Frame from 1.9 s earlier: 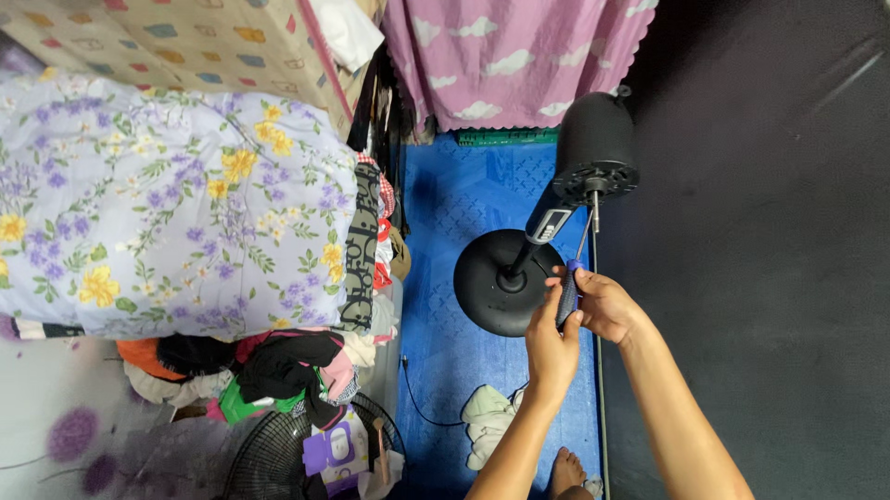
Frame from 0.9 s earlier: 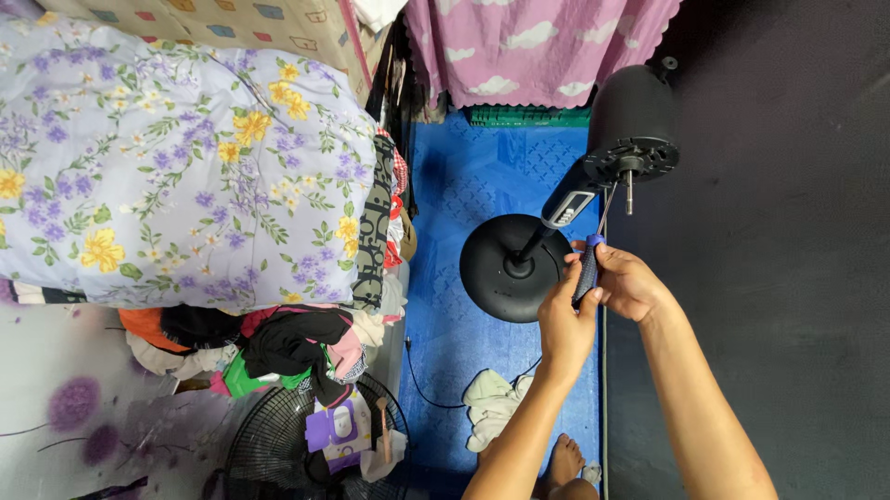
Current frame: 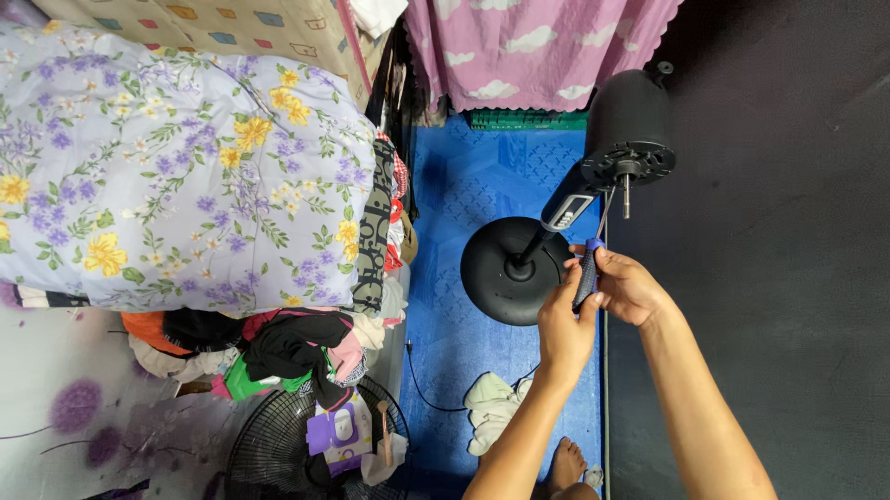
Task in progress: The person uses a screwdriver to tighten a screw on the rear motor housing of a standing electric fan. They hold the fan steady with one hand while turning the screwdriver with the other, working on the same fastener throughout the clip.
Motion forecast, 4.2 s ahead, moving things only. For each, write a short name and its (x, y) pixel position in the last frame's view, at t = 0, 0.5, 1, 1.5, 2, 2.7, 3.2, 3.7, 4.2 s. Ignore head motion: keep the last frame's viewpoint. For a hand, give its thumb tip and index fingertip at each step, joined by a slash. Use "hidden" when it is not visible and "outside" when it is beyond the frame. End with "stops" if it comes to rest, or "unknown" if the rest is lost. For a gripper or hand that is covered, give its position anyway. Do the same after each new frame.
left hand: (598, 294)/(577, 263) (602, 295)/(580, 264) (603, 294)/(580, 262) (617, 292)/(590, 261) stops
right hand: (599, 246)/(573, 249) (602, 247)/(575, 251) (602, 243)/(576, 249) (609, 243)/(584, 251) (605, 247)/(579, 255) (604, 246)/(578, 255) (604, 246)/(578, 255) (609, 239)/(587, 247) (597, 240)/(600, 254)

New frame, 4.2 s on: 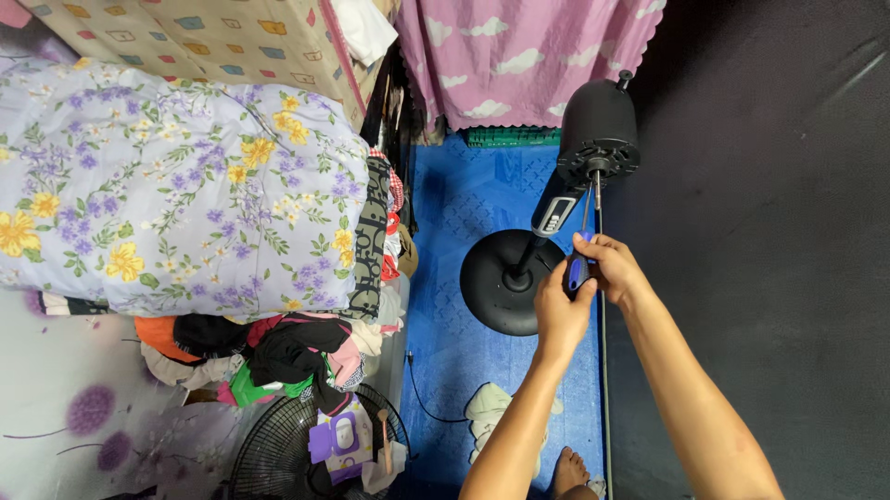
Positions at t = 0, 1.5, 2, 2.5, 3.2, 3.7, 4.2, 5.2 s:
blue and black screwdriver: (581, 250) (578, 252) (571, 248) (565, 249) (574, 253) (572, 252) (564, 246) (585, 255)
left hand: (593, 282)/(571, 258) (587, 275)/(573, 256) (575, 270)/(557, 265) (547, 267)/(550, 267) (590, 286)/(556, 274) (558, 272)/(555, 270) (539, 269)/(547, 273) (599, 294)/(570, 274)
right hand: (578, 237)/(582, 250) (573, 233)/(581, 244) (576, 244)/(574, 252) (570, 250)/(568, 248) (573, 255)/(567, 250) (579, 254)/(574, 247) (575, 253)/(564, 247) (578, 244)/(566, 247)

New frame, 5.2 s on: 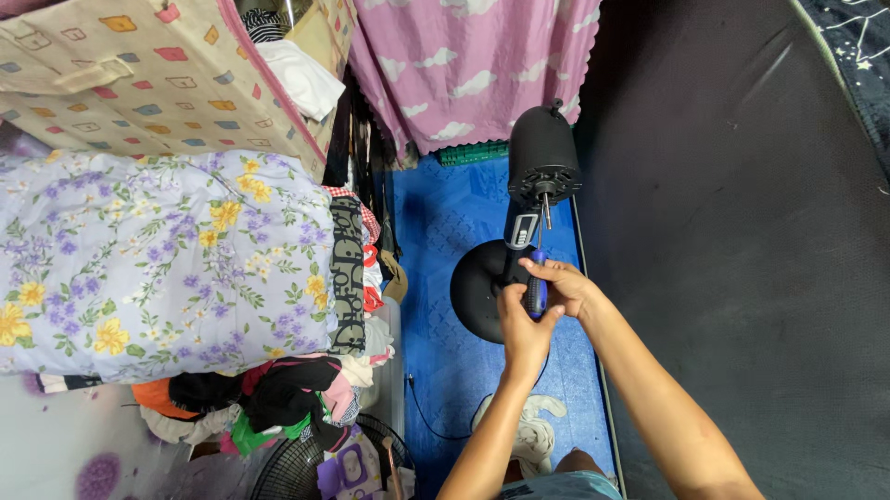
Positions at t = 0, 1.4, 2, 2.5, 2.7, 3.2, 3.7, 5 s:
blue and black screwdriver: (537, 269) (527, 279) (510, 258) (517, 239) (514, 238) (516, 239) (515, 239) (530, 244)
left hand: (552, 304)/(523, 290) (523, 305)/(515, 297) (519, 278)/(501, 262) (525, 259)/(508, 244) (524, 256)/(506, 241) (523, 256)/(507, 243) (522, 257)/(507, 243) (522, 258)/(516, 256)
right hand: (531, 260)/(521, 263) (580, 213)/(588, 189) (531, 143)/(521, 129) (523, 139)/(515, 128) (523, 137)/(515, 128) (524, 138)/(516, 128) (525, 138)/(517, 127) (579, 181)/(579, 183)

